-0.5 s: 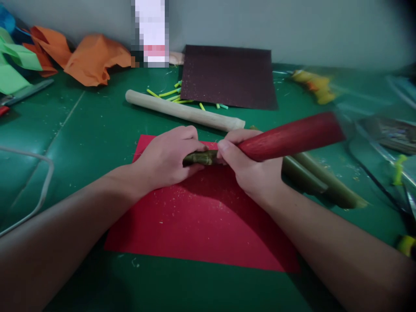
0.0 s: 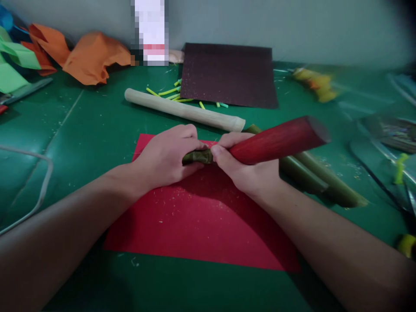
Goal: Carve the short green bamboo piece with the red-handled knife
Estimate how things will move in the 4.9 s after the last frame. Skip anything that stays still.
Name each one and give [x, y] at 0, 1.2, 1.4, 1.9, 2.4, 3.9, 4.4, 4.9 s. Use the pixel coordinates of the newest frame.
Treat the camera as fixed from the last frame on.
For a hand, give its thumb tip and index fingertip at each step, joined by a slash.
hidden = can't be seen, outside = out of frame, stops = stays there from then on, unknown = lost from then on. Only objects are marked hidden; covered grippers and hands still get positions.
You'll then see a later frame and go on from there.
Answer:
red-handled carving knife: [266, 145] [270, 143] [264, 146] [272, 140] [264, 145] [271, 140] [265, 142] [277, 137]
right hand: [210, 147]/[220, 162] [211, 146]/[221, 162] [207, 149]/[219, 163] [211, 143]/[222, 161] [208, 149]/[219, 164] [213, 145]/[220, 161] [210, 148]/[218, 162] [219, 135]/[224, 148]

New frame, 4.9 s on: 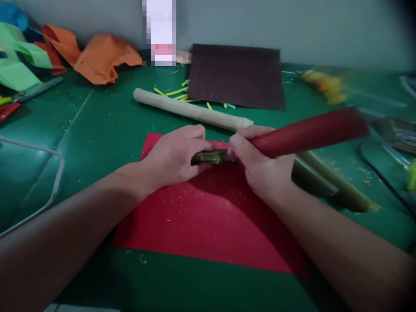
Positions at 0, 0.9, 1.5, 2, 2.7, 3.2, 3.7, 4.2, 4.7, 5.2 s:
red-handled carving knife: [289, 139] [287, 141] [289, 141] [274, 146] [276, 143] [288, 139] [274, 145] [286, 142] [276, 144] [290, 140]
right hand: [229, 136]/[234, 149] [223, 141]/[230, 158] [226, 137]/[231, 150] [217, 152]/[227, 164] [219, 147]/[228, 161] [226, 137]/[231, 149] [217, 149]/[227, 162] [224, 141]/[231, 159] [218, 147]/[226, 159] [229, 136]/[234, 150]

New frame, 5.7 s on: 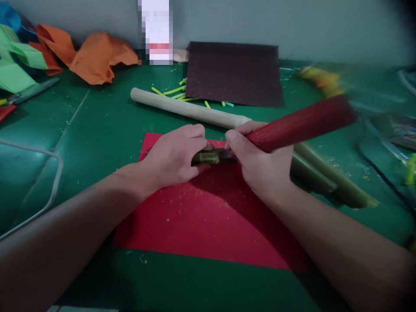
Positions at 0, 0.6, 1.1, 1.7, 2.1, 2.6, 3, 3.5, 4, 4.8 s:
red-handled carving knife: [285, 131] [282, 142] [270, 140] [281, 135] [282, 135] [279, 136] [289, 135] [273, 143] [280, 139] [292, 130]
right hand: [224, 131]/[233, 143] [218, 139]/[225, 155] [213, 140]/[221, 154] [225, 135]/[236, 150] [226, 135]/[236, 151] [225, 140]/[236, 154] [231, 136]/[237, 151] [219, 148]/[229, 161] [223, 141]/[231, 155] [233, 127]/[236, 142]

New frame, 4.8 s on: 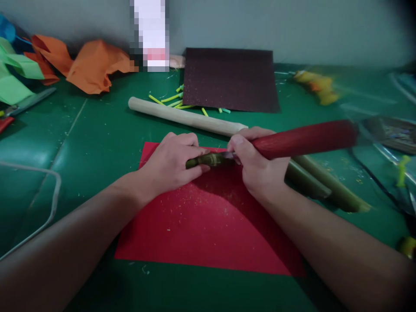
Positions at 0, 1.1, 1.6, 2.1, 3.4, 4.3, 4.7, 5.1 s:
red-handled carving knife: [286, 143] [248, 180] [209, 160] [175, 142] [146, 136] [177, 141] [181, 138] [163, 131]
short green bamboo piece: [204, 160] hidden [217, 161] [225, 156] [203, 171] [209, 174] [207, 174] [204, 174]
left hand: [208, 165]/[208, 160] [256, 199]/[253, 154] unknown
right hand: [229, 138]/[232, 153] [207, 167]/[210, 162] [201, 175]/[211, 153] [215, 159]/[218, 153] [196, 176]/[196, 162] [197, 176]/[194, 166] [194, 178]/[195, 168] [195, 180]/[196, 169]

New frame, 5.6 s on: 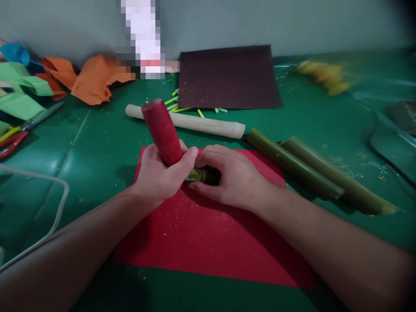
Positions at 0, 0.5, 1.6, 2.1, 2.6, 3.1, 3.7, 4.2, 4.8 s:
red-handled carving knife: [167, 141] [156, 140] [156, 137] [165, 140] [158, 142] [161, 144] [157, 143] [156, 147] [158, 144]
left hand: [194, 150]/[183, 167] [193, 144]/[187, 157] [190, 144]/[181, 160] [196, 150]/[186, 163] [195, 148]/[186, 163] [196, 152]/[186, 167] [193, 148]/[186, 161] [195, 147]/[188, 160] [194, 148]/[183, 168]

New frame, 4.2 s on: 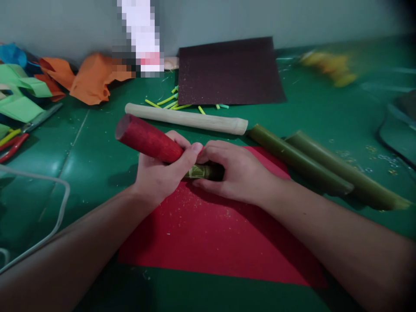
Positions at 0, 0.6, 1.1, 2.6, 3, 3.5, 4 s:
red-handled carving knife: [156, 145] [159, 142] [166, 143] stops
left hand: [196, 144]/[190, 158] [196, 145]/[185, 166] stops

